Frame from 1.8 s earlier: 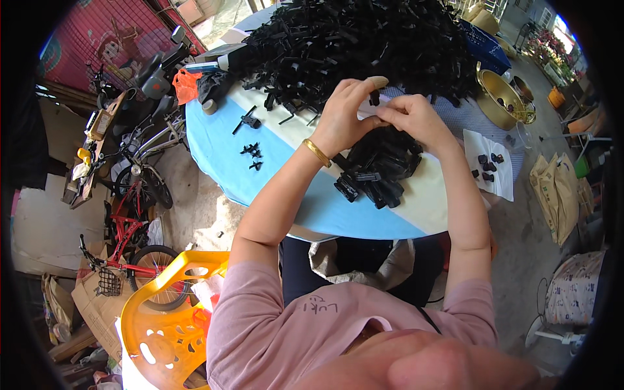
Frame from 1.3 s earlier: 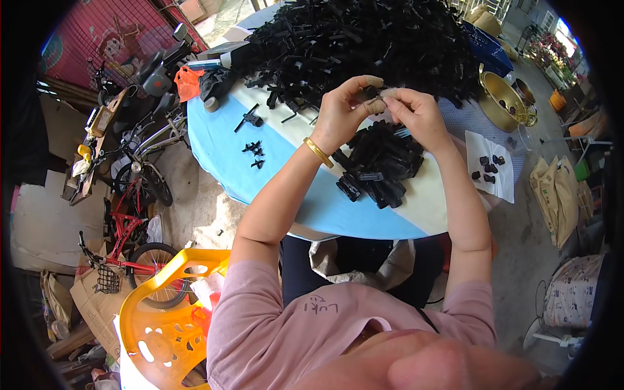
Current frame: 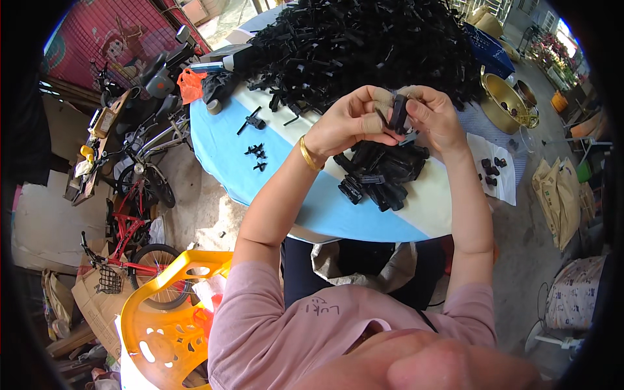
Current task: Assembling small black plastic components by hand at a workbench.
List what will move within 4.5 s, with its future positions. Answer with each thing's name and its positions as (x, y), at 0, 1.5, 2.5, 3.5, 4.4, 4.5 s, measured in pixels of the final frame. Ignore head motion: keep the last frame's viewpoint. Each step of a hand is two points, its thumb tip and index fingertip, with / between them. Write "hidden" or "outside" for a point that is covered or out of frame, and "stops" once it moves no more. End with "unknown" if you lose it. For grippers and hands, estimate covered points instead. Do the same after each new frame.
blue-handled trimming knife: (409, 137) (424, 137) (390, 107) (406, 137) (415, 134) (415, 134)
small black plastic part: hidden hidden (368, 100) (376, 97) (383, 106) (387, 108)
left hand: (383, 125)/(392, 102) (376, 128)/(376, 109) (364, 101)/(371, 83) (381, 107)/(378, 88) (372, 97)/(382, 86) (378, 102)/(388, 90)
right hand: (408, 103)/(397, 96) (405, 102)/(404, 112) (389, 113)/(386, 98) (393, 101)/(388, 103) (395, 107)/(397, 100) (395, 107)/(398, 100)

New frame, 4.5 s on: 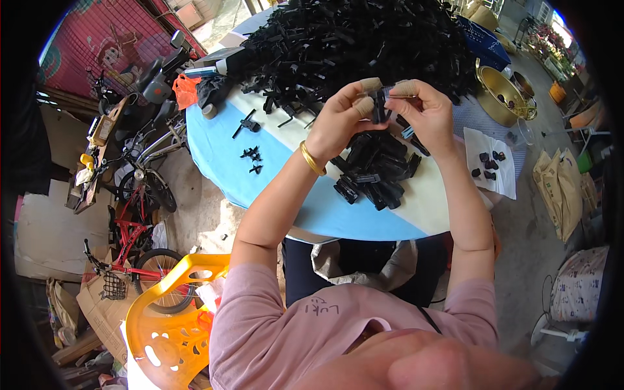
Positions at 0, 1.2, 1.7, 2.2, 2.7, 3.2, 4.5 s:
blue-handled trimming knife: (408, 131) (423, 128) (413, 128) (384, 106) (404, 135) hidden (405, 138)
left hand: (370, 100)/(379, 87) (382, 143)/(387, 110) (328, 92)/(328, 79) (366, 95)/(368, 82) (377, 105)/(362, 75) (373, 105)/(369, 89) (376, 107)/(372, 87)
right hand: (386, 104)/(389, 96) (403, 97)/(397, 98) (390, 100)/(389, 97) (376, 114)/(377, 108) (386, 97)/(382, 100) (383, 102)/(377, 105) (384, 99)/(377, 104)

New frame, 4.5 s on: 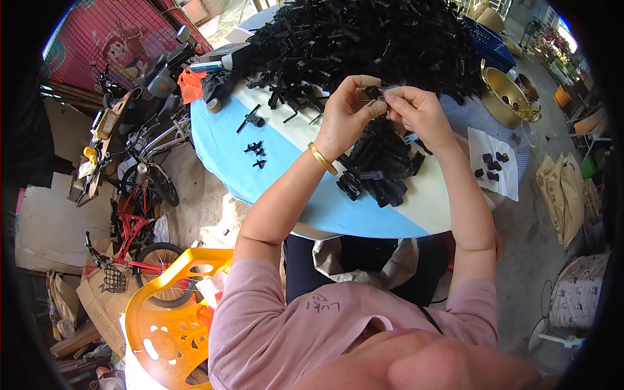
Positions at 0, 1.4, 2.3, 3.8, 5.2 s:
blue-handled trimming knife: (409, 136) (393, 99) (406, 133) stops
small black plastic part: hidden (352, 93) (378, 89) (380, 99) hidden
left hand: (381, 105)/(378, 84) (353, 99)/(359, 87) (380, 104)/(367, 69) (389, 114)/(387, 86) (342, 107)/(347, 103)

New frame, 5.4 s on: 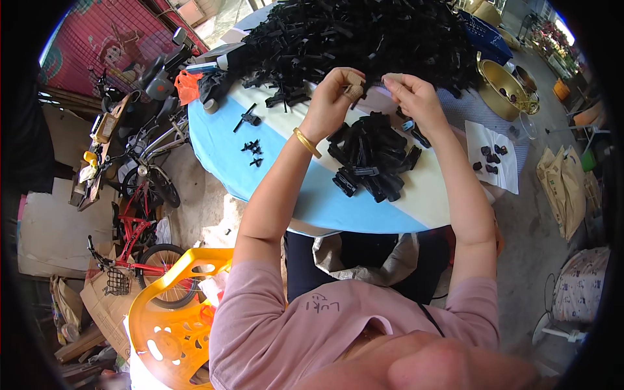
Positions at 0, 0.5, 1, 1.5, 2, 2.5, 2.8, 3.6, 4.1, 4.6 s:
blue-handled trimming knife: (408, 125) (399, 125) (395, 125) (398, 127) (402, 129) (405, 130) (406, 130) (412, 127) (402, 128) (387, 101)
small black plastic part: (365, 86) (378, 93) (371, 86) (371, 86) (370, 84) (376, 101) (368, 88) (370, 109) hidden hidden
left hand: (360, 91)/(364, 87) (371, 97)/(373, 94) (373, 97)/(370, 87) (371, 100)/(368, 81) (369, 94)/(365, 74) (376, 99)/(383, 79) (379, 102)/(376, 79) (376, 124)/(377, 77) (337, 110)/(335, 96) (367, 94)/(367, 78)
right hand: (387, 82)/(383, 83) (381, 96)/(373, 79) (383, 92)/(380, 83) (383, 92)/(380, 95) (379, 93)/(378, 92) (380, 96)/(383, 85) (384, 93)/(378, 94) (399, 85)/(391, 88) (378, 101)/(376, 101) (371, 110)/(376, 103)

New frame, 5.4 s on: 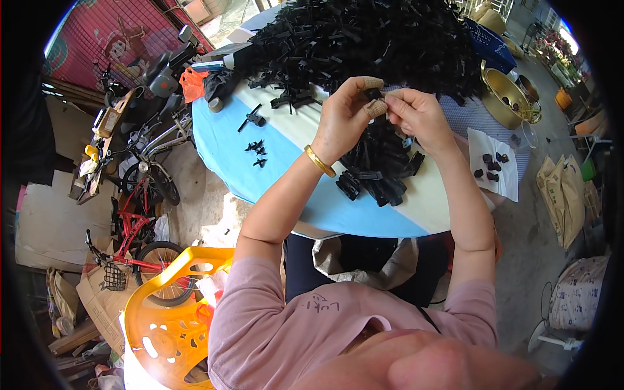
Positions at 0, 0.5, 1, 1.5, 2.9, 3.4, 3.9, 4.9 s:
blue-handled trimming knife: (408, 140) (413, 133) (418, 125) (409, 134) (413, 130) (384, 97) (410, 133) (410, 138)
small black plastic part: (372, 94) (368, 96) (395, 105) (380, 96) hidden hidden hidden hidden
small black plastic part: hidden hidden hidden hidden hidden (372, 99) (384, 94) (373, 95)
left hand: (383, 107)/(378, 84) (382, 105)/(372, 75) (384, 115)/(388, 92) (384, 111)/(379, 104) (344, 90)/(329, 81) (361, 101)/(366, 86) (381, 113)/(381, 77) (387, 110)/(386, 88)
right hand: (389, 99)/(382, 103) (392, 93)/(388, 88) (406, 100)/(403, 94) (396, 98)/(391, 94) (397, 93)/(396, 94) (386, 104)/(384, 91) (386, 107)/(394, 100) (388, 100)/(380, 102)

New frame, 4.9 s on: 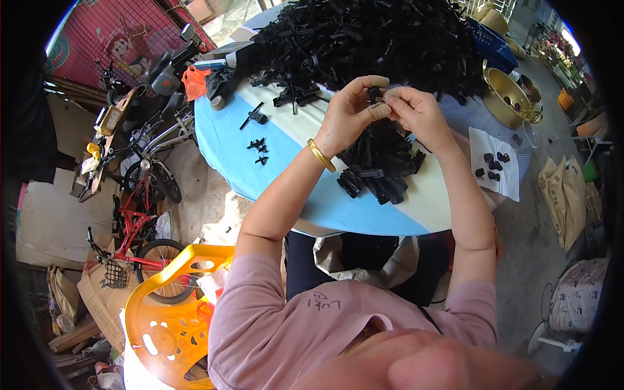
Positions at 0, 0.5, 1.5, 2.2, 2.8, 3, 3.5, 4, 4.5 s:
blue-handled trimming knife: (410, 136) (410, 137) (408, 138) (404, 133) (427, 127) (407, 102) (390, 99) (416, 85) (406, 130)
small black plastic part: (374, 94) (372, 93) (390, 119) (376, 95) hidden hidden hidden hidden hidden
small black plastic part: hidden hidden hidden hidden hidden hidden (361, 97) (388, 96) (377, 93)
left hand: (388, 108)/(387, 86) (384, 103)/(380, 82) (386, 120)/(393, 122) (383, 105)/(378, 88) (368, 105)/(370, 93) (318, 92)/(318, 86) (369, 101)/(369, 89) (388, 120)/(381, 76) (372, 95)/(372, 73)
right hand: (389, 98)/(381, 101) (389, 96)/(380, 100) (396, 118)/(387, 104) (390, 98)/(386, 101) (404, 91)/(402, 94) (391, 100)/(393, 100) (383, 103)/(383, 89) (401, 84)/(403, 82) (386, 102)/(387, 95)

